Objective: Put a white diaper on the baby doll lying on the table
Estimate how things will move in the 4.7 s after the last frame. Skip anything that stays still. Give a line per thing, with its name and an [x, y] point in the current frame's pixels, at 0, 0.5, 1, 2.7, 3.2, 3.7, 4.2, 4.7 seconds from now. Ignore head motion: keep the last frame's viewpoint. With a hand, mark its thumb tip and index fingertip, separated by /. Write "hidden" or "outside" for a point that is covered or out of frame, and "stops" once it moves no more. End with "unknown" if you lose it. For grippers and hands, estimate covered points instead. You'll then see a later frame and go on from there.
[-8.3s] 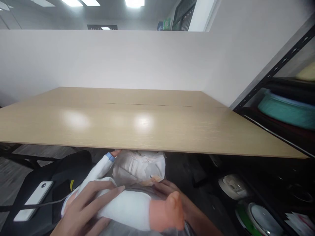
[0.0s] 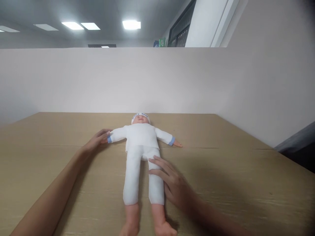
white disposable diaper: hidden hidden hidden outside outside hidden outside [140, 234]
left hand: [110, 133]/[113, 132] [115, 146]/[113, 137] [115, 146]/[113, 136] unknown
right hand: [165, 178]/[150, 175] [167, 180]/[149, 174] [166, 183]/[147, 173] outside outside unknown

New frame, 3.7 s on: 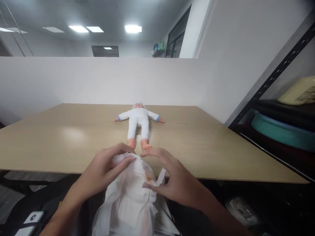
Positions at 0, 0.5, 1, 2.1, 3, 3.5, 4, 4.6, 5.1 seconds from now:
baby doll in white outfit: [139, 118] [139, 118] [139, 118] [139, 118] hidden hidden [140, 117] [139, 112] [138, 110]
white disposable diaper: [130, 200] [138, 154] [138, 142] [134, 138] [138, 142] [139, 143] [139, 143] [139, 145] [140, 148]
left hand: [130, 158]/[131, 155] [136, 128]/[132, 128] [140, 122]/[135, 124] [126, 135]/[136, 133] unknown
right hand: [146, 179]/[146, 157] [152, 133]/[158, 138] [148, 127]/[149, 129] [145, 132]/[144, 134] [150, 136]/[155, 141] [151, 134]/[154, 142] [150, 135]/[153, 142] [147, 135]/[148, 139] [149, 129]/[148, 127]

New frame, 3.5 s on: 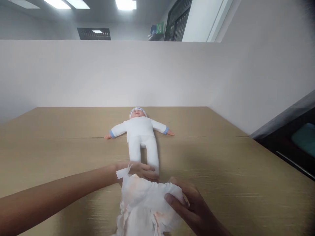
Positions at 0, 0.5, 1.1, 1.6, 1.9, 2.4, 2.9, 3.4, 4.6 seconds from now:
baby doll in white outfit: hidden [141, 135] [140, 134] [140, 131] [139, 128] [139, 129] [139, 129] [138, 129] [138, 126]
white disposable diaper: [145, 210] [147, 212] [144, 210] [145, 196] [143, 192] [143, 183] [145, 170] [140, 168] [139, 166]
right hand: [167, 193]/[171, 202] [166, 196]/[171, 205] [158, 187]/[159, 189] [156, 157]/[154, 153] [138, 198]/[135, 173] [137, 170]/[131, 157] [137, 155]/[131, 148] [134, 174]/[130, 161] [133, 180]/[127, 163]

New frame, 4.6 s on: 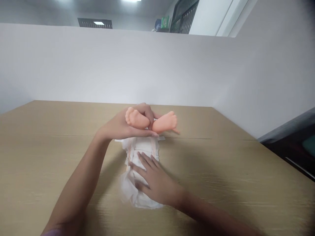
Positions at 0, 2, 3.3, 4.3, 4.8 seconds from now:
baby doll in white outfit: [144, 126] [139, 125] [145, 136] [143, 135] [143, 135]
white disposable diaper: [142, 168] [139, 161] [143, 158] [143, 164] [143, 164]
left hand: [158, 139]/[148, 128] [155, 140]/[148, 131] [153, 187]/[148, 190] [123, 192]/[127, 188] [119, 190]/[126, 186]
right hand: [136, 184]/[129, 165] [137, 163]/[132, 146] [142, 193]/[139, 180] [170, 186]/[165, 175] [172, 181]/[160, 166]

